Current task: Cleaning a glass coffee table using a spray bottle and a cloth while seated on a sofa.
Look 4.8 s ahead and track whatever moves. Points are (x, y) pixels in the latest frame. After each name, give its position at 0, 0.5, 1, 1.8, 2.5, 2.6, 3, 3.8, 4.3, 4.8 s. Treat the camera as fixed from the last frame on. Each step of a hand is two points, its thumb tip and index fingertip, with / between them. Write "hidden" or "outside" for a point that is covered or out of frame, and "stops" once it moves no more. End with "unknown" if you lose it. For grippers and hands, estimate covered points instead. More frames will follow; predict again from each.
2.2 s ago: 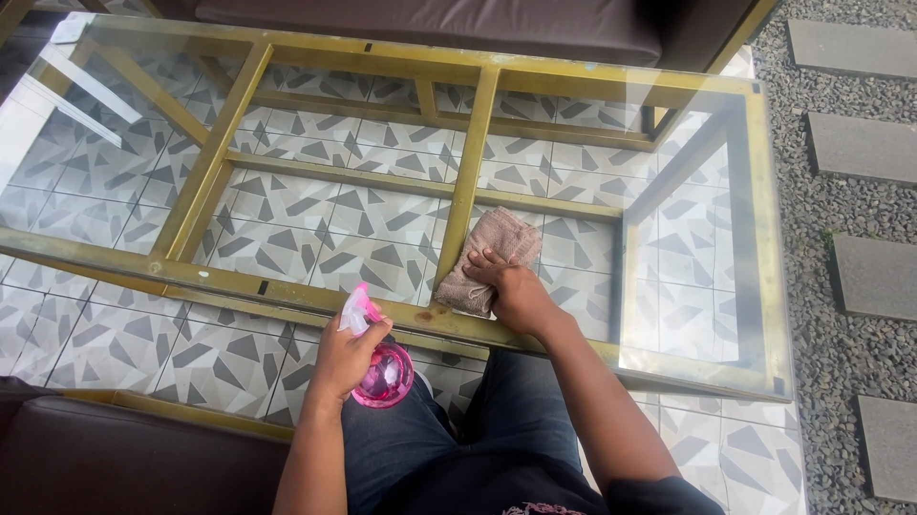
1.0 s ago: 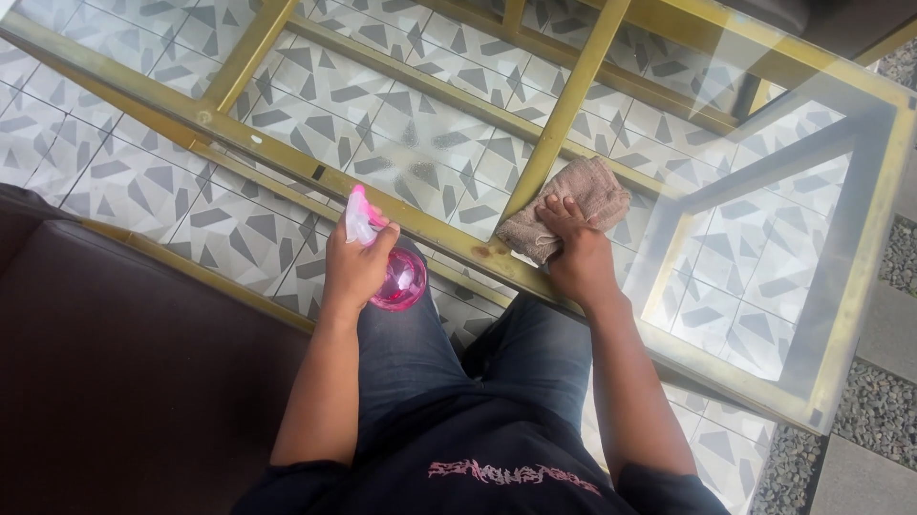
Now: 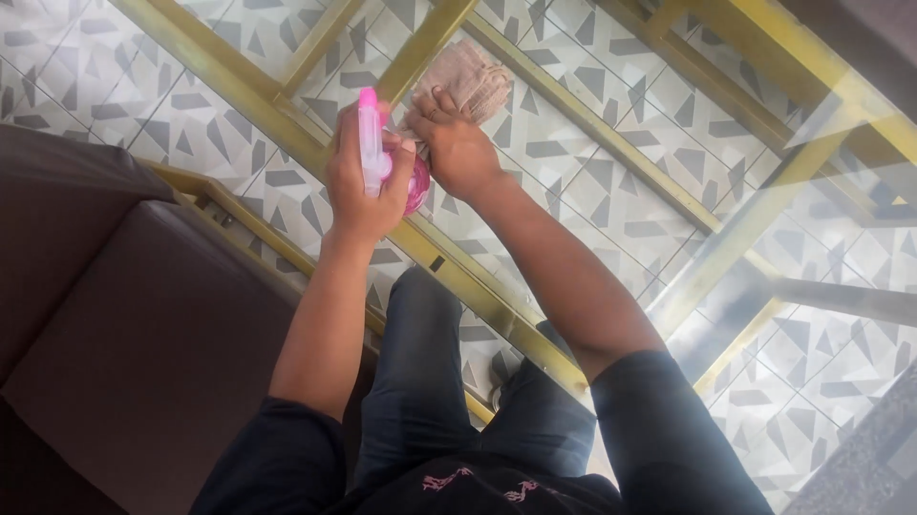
pink spray bottle: (390, 164) (340, 129) (304, 137) (316, 138) (315, 143) (313, 146) (320, 139) (323, 142) (332, 152) (377, 209)
brown cloth: (458, 89) (514, 216) (513, 218) (527, 261) (531, 164) (467, 120) (499, 121) (519, 81) (569, 144) (587, 326)
left hand: (411, 140)/(386, 106) (363, 123)/(354, 85) (325, 131)/(329, 100) (343, 138)/(344, 120) (334, 135)/(340, 131) (333, 136)/(338, 130) (339, 129)/(344, 131) (345, 129)/(345, 118) (356, 137)/(356, 131) (403, 202)/(406, 190)
right hand: (421, 138)/(411, 115) (497, 255)/(479, 225) (486, 244)/(483, 207) (507, 301)/(498, 265) (484, 167)/(499, 147) (408, 135)/(434, 103) (448, 131)/(495, 104) (477, 70)/(496, 41) (556, 146)/(561, 110) (560, 333)/(569, 296)

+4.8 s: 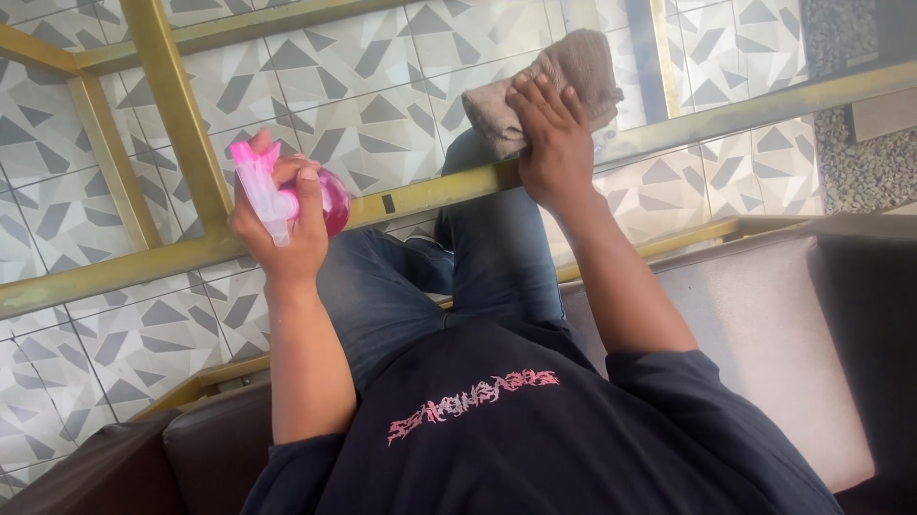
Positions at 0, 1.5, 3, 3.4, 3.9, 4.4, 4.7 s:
pink spray bottle: (295, 199) (213, 256) (142, 292) (189, 247) (204, 234) (196, 226) (199, 225)
brown cloth: (547, 97) (424, 168) (267, 162) (393, 175) (237, 10) (363, 109) (432, 168)
left hand: (305, 167)/(295, 158) (212, 221)/(197, 215) (133, 253)/(123, 254) (188, 211)/(140, 199) (206, 202)/(172, 189) (196, 197)/(163, 184) (196, 193)/(151, 173)
right hand: (536, 130)/(509, 94) (404, 198)/(376, 169) (269, 211)/(235, 202) (399, 203)/(363, 197) (257, 24)/(219, 18) (367, 149)/(334, 131) (425, 194)/(399, 178)

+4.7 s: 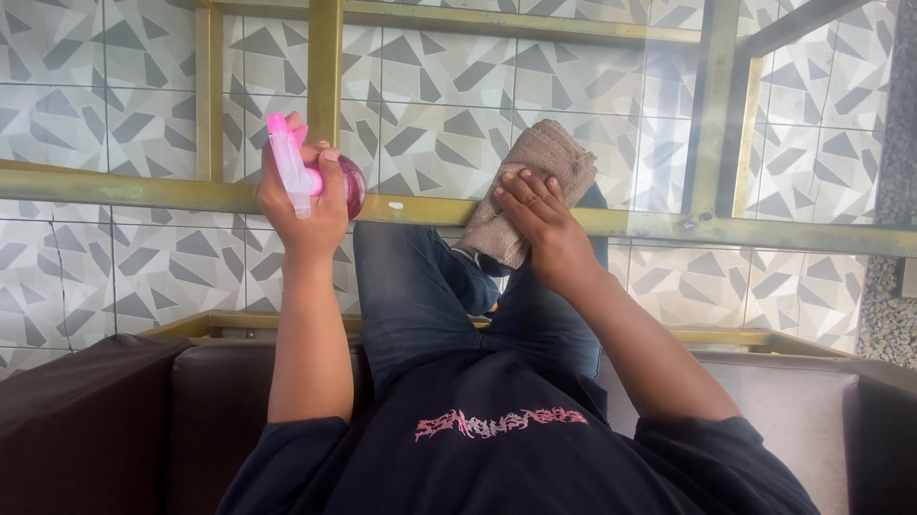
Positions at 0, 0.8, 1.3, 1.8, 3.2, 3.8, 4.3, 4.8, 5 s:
pink spray bottle: (315, 176) (318, 180) (319, 184) (308, 176) (318, 177) (308, 269) (221, 261) (48, 182) outside
brown cloth: (530, 192) (559, 162) (598, 22) (623, 184) (682, 200) (680, 182) (566, 103) outside (211, 8)
left hand: (324, 147)/(295, 117) (328, 149)/(324, 147) (328, 153)/(320, 148) (320, 148)/(312, 146) (327, 151)/(299, 118) (306, 226)/(291, 218) (208, 218)/(199, 216) (42, 139)/(25, 136) outside
right hand: (516, 213)/(496, 190) (549, 193)/(528, 157) (584, 33)/(569, 4) (608, 221)/(598, 175) (651, 217)/(660, 181) (634, 205)/(654, 181) (574, 123)/(549, 120) outside (232, 57)/(182, 18)

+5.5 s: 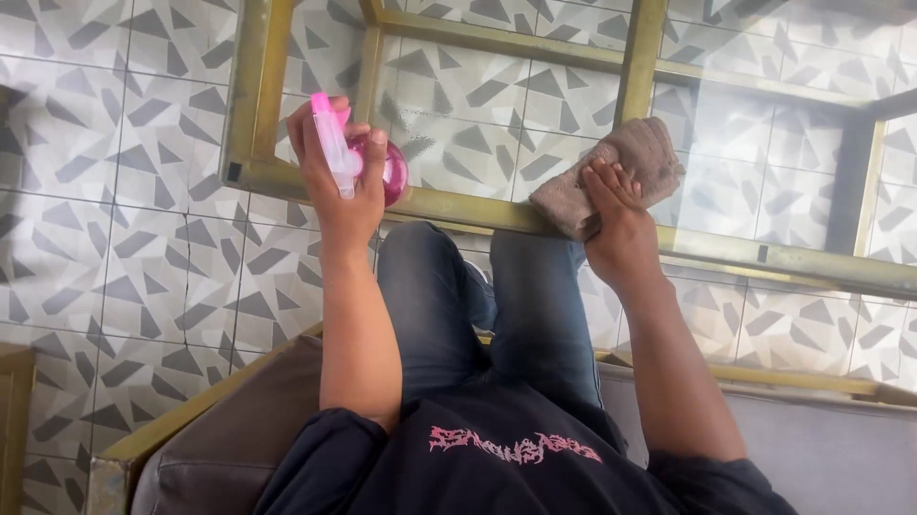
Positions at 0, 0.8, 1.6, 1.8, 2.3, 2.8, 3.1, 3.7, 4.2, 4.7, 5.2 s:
pink spray bottle: (361, 162) (331, 162) (337, 166) (336, 157) (279, 176) (284, 173) (282, 177) (221, 217) (195, 240) (164, 248) (262, 226)
brown cloth: (610, 177) (579, 147) outside (461, 97) (407, 81) (359, 56) (418, 174) (261, 40) (353, 173) (236, 124) (481, 195)
left hand: (374, 126)/(345, 104) (335, 138)/(308, 116) (342, 146)/(319, 112) (339, 139)/(317, 104) (276, 148)/(242, 125) (282, 152)/(258, 143) (272, 153)/(254, 139) (200, 185)/(164, 182) (170, 207)/(130, 206) (135, 220)/(92, 230) (250, 192)/(209, 184)
right hand: (600, 215)/(588, 169) (565, 192)/(549, 150) (430, 36)/outside (446, 159)/(426, 110) (396, 126)/(371, 88) (374, 101)/(333, 77) (427, 207)/(390, 192) (278, 84)/(225, 51) (376, 208)/(334, 205) (272, 163)/(209, 161) (490, 232)/(454, 214)

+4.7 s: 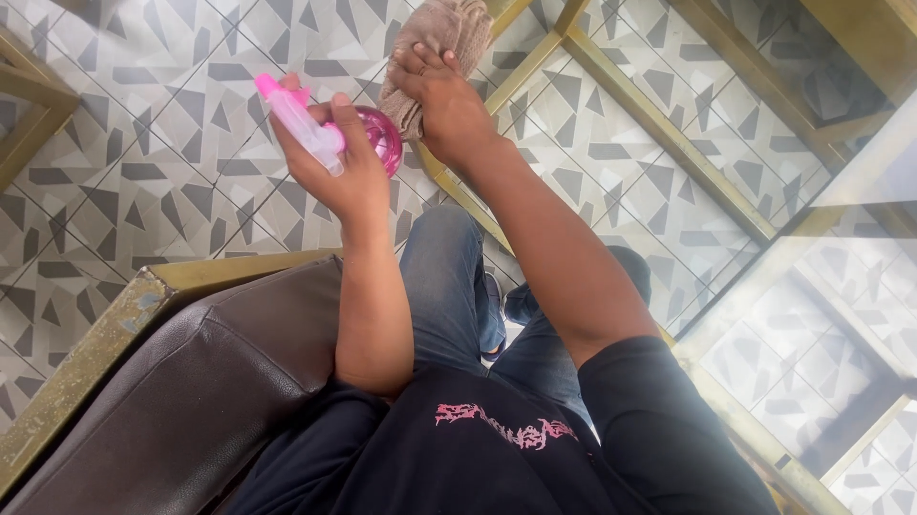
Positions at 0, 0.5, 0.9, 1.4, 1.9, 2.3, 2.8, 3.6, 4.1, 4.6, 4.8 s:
pink spray bottle: (340, 137) (435, 177) (415, 171) (447, 183) (494, 202) (491, 224) (519, 278) (642, 179) (907, 133) outside outside
brown cloth: (437, 60) (606, 264) (575, 153) (604, 193) (719, 311) (719, 171) (697, 372) (857, 114) (711, 220) (690, 228) (642, 172)
left hand: (337, 99)/(299, 84) (449, 144)/(424, 115) (434, 139)/(402, 107) (469, 151)/(443, 122) (519, 183)/(505, 143) (520, 199)/(501, 160) (552, 259)/(546, 224) (669, 179)/(667, 146) outside outside outside
right hand: (440, 111)/(392, 73) (589, 298)/(572, 265) (531, 188)/(535, 144) (582, 237)/(574, 194) (680, 332)/(684, 301) (740, 207)/(731, 192) (663, 388)/(676, 352) (835, 127)/(836, 91) (684, 244)/(699, 197) (684, 216)/(679, 238) (702, 173)/(672, 196)

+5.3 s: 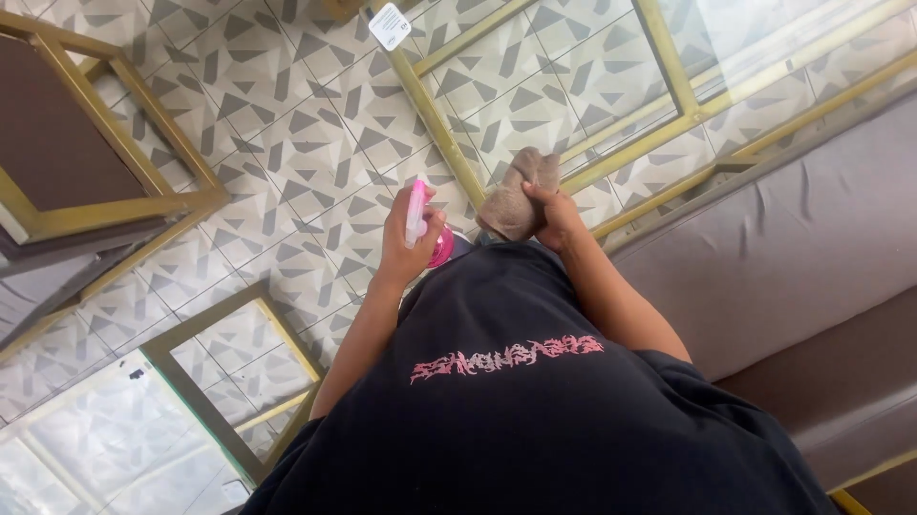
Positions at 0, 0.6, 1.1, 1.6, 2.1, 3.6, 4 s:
pink spray bottle: (428, 232) (288, 221) (192, 183) (229, 13) outside outside outside
brown cloth: (519, 195) (379, 174) (351, 174) (364, 63) (413, 31) (416, 60) outside
left hand: (440, 210)/(431, 189) (299, 207)/(295, 184) (205, 173)/(209, 151) (250, 14)/outside outside outside outside
right hand: (522, 177)/(526, 170) (372, 166)/(387, 160) (347, 155)/(362, 162) (363, 35)/(384, 60) (422, 12)/(435, 41) (434, 60)/(427, 81) outside/(407, 1)

